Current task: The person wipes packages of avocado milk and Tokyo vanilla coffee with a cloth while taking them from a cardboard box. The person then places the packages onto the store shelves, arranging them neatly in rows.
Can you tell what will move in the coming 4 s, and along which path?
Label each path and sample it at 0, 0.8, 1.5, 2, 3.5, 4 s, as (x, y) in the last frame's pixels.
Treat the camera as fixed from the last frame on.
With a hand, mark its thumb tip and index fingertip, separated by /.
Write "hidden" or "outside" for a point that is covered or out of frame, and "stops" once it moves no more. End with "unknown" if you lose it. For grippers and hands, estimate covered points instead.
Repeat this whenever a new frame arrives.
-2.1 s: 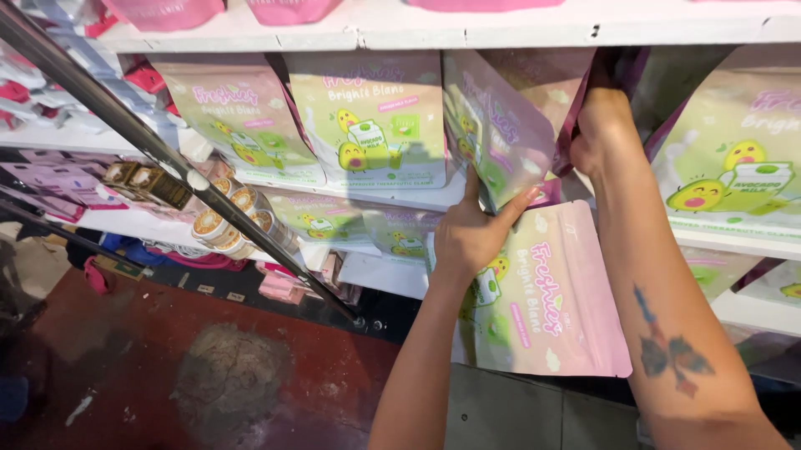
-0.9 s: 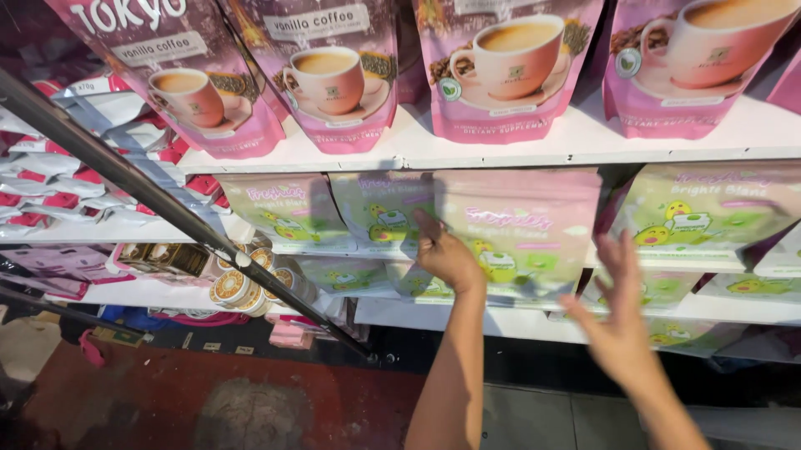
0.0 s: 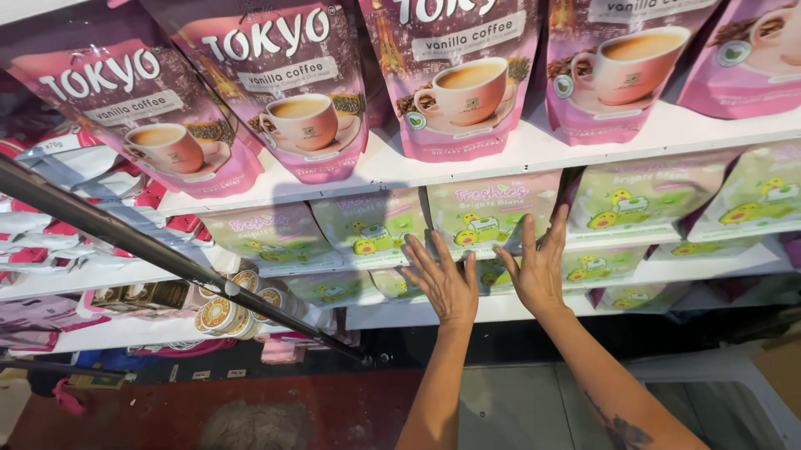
left hand: (473, 255)/(431, 233) (524, 316)/(488, 275) (717, 408)/(685, 347) (767, 439)/(729, 379) (492, 350)/(467, 327) (485, 291)/(461, 275)
right hand: (498, 249)/(531, 215) (606, 336)/(644, 300) outside outside (538, 360)/(547, 334) (514, 288)/(534, 270)

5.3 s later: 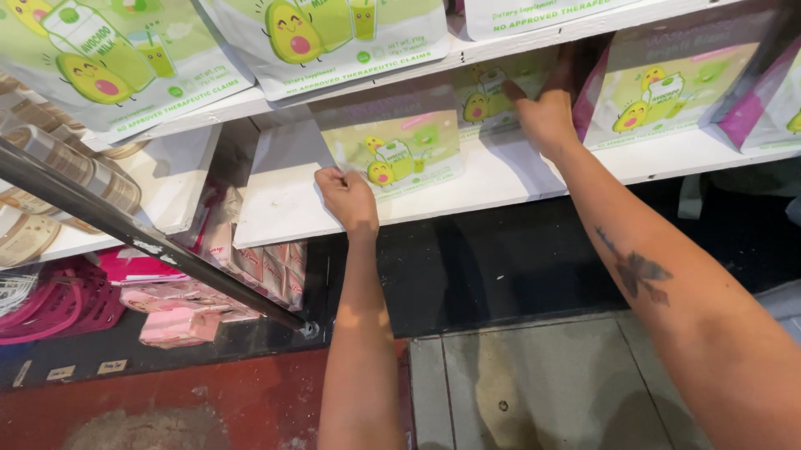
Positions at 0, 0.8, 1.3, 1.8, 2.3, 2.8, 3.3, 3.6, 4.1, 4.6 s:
green and pink avocado milk pouch: (390, 140) (423, 137) (469, 122) (533, 108) (567, 96) (542, 97) (486, 119) (390, 130) (370, 129) hidden
green and pink avocado milk pouch: (670, 81) (670, 81) (670, 81) (670, 81) (666, 73) (643, 70) (655, 76) (609, 78) (517, 113) (360, 157)
left hand: (351, 173)/(345, 174) (415, 164)/(377, 149) (457, 161)/(414, 140) (505, 138)/(440, 130) (504, 132)/(429, 108) (482, 135)/(426, 106) (445, 150)/(400, 120) (360, 157)/(324, 129) (378, 153)/(327, 136) (363, 189)/(301, 165)
right hand: (506, 92)/(547, 54) (490, 109)/(478, 102) (498, 136)/(521, 87) (601, 122)/(677, 68) (612, 111)/(736, 44) (617, 109)/(728, 44) (655, 101)/(716, 66) (623, 110)/(658, 78) (540, 149)/(559, 109) (404, 186)/(420, 148)

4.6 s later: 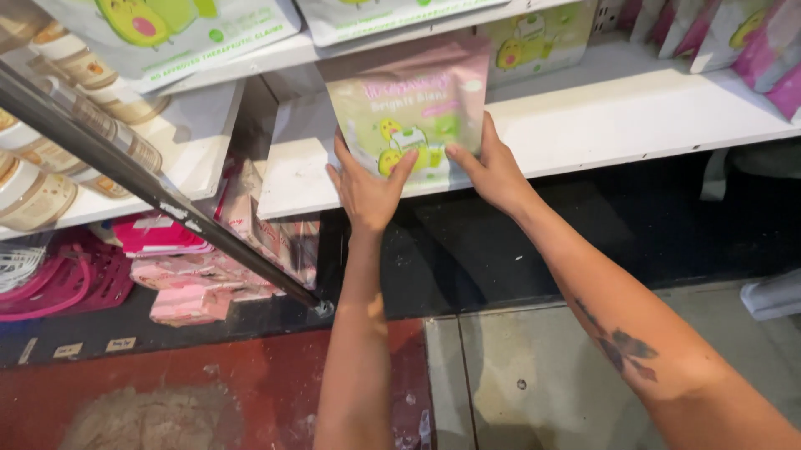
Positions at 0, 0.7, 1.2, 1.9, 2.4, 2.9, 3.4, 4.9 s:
green and pink avocado milk pouch: (411, 115) (393, 115) (393, 115) (393, 115) (393, 115) (393, 115) (393, 115) hidden
left hand: (407, 153)/(340, 127) (407, 156)/(323, 149) (586, 211)/(542, 156) outside unknown
right hand: (452, 151)/(470, 110) (482, 197)/(495, 146) (703, 185)/(743, 128) outside unknown

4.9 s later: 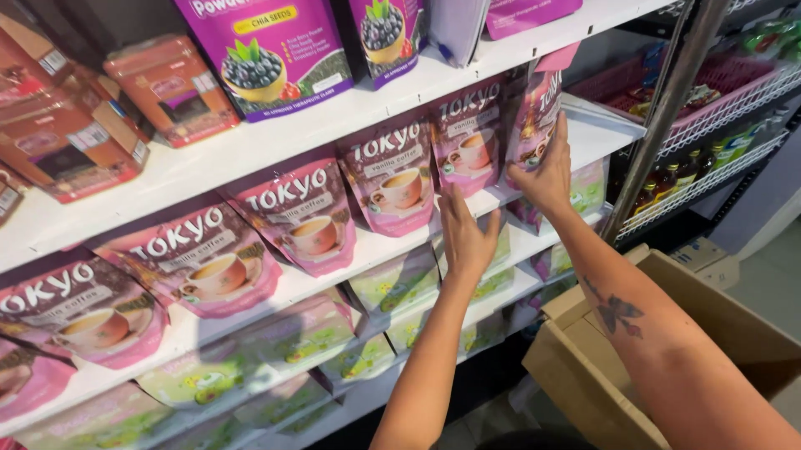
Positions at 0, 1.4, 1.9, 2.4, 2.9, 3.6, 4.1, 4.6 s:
pink Tokyo vanilla coffee pouch: (538, 119) (614, 375) (636, 329) (654, 340) (654, 340) (654, 340) (654, 340) hidden
pink Tokyo vanilla coffee pouch: (469, 138) (618, 270) (595, 327) (600, 325) hidden hidden hidden hidden
pink Tokyo vanilla coffee pouch: (392, 172) (392, 172) (392, 172) (392, 172) (393, 193) (460, 195) (576, 238) (671, 329)
pink Tokyo vanilla coffee pouch: (300, 215) (300, 215) (300, 215) (300, 215) (298, 238) (330, 222) (445, 264) (586, 310)
left hand: (500, 215)/(456, 184) (613, 308)/(590, 302) (586, 324)/(577, 314) (448, 258)/(425, 241) (335, 269)/(280, 280) (358, 261)/(302, 272) (462, 316)/(409, 297) (586, 332)/(551, 315)
right hand: (509, 169)/(569, 115) (656, 339)/(668, 335) (643, 348)/(656, 346) (506, 265)/(528, 230) (399, 235)/(430, 178) (450, 250)/(461, 219) (552, 286)/(550, 261) (656, 345)/(664, 343)

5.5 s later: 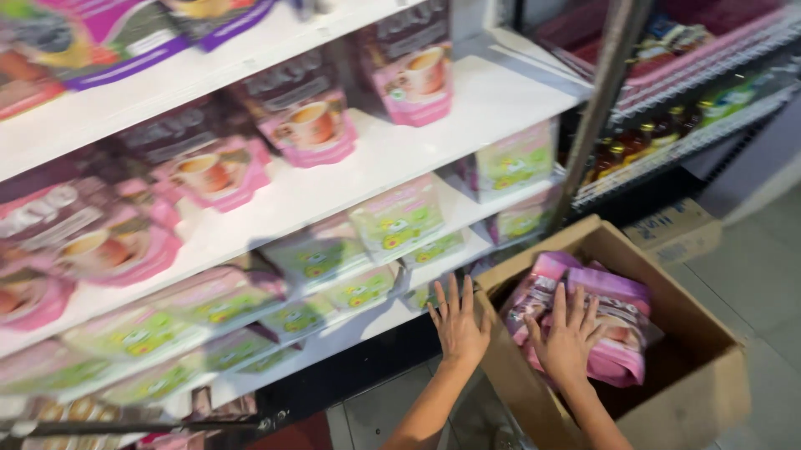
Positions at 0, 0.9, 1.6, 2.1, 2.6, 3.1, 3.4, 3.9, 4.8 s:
pink Tokyo vanilla coffee pouch: (81, 231) (81, 231) (163, 190) (173, 190) (169, 195) (173, 201) (181, 198) (200, 210) (448, 283)
pink Tokyo vanilla coffee pouch: (203, 156) (203, 156) (203, 156) (203, 156) (203, 156) (233, 143) (240, 147) (254, 218) (503, 322)
left hand: (486, 316)/(466, 279) (148, 239)/(82, 238) (122, 222)/(112, 221) (141, 226)/(147, 221) (132, 246)/(118, 215) (159, 264)/(112, 218) (161, 264)/(136, 222) (173, 278)/(161, 236) (407, 343)/(427, 314)
right hand: (526, 319)/(563, 284) (183, 252)/(199, 179) (161, 253)/(187, 200) (161, 245)/(193, 194) (174, 232)/(199, 190) (250, 160)/(295, 115) (255, 166)/(280, 141) (299, 245)/(309, 217) (541, 336)/(511, 328)

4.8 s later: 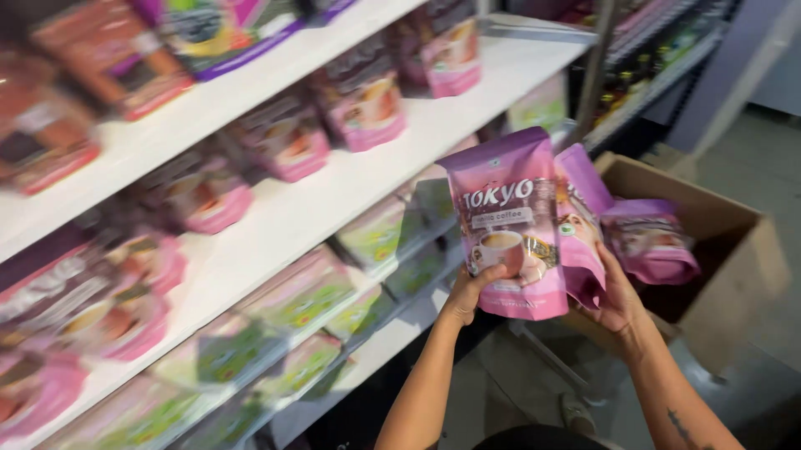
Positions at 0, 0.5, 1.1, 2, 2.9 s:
pink Tokyo vanilla coffee pouch: (507, 228) (578, 250) (600, 265) (592, 282) (592, 282)
pink Tokyo vanilla coffee pouch: (579, 225) (687, 225) (635, 244) (632, 260) (632, 260)
left hand: (500, 271)/(501, 252) (593, 258)/(577, 263) (616, 261)/(573, 241) (644, 278)/(617, 253) (526, 227)/(497, 212)
right hand: (600, 245)/(569, 252) (680, 242)/(660, 247) (665, 234)/(657, 234) (657, 251)/(666, 259) (552, 205)/(549, 214)

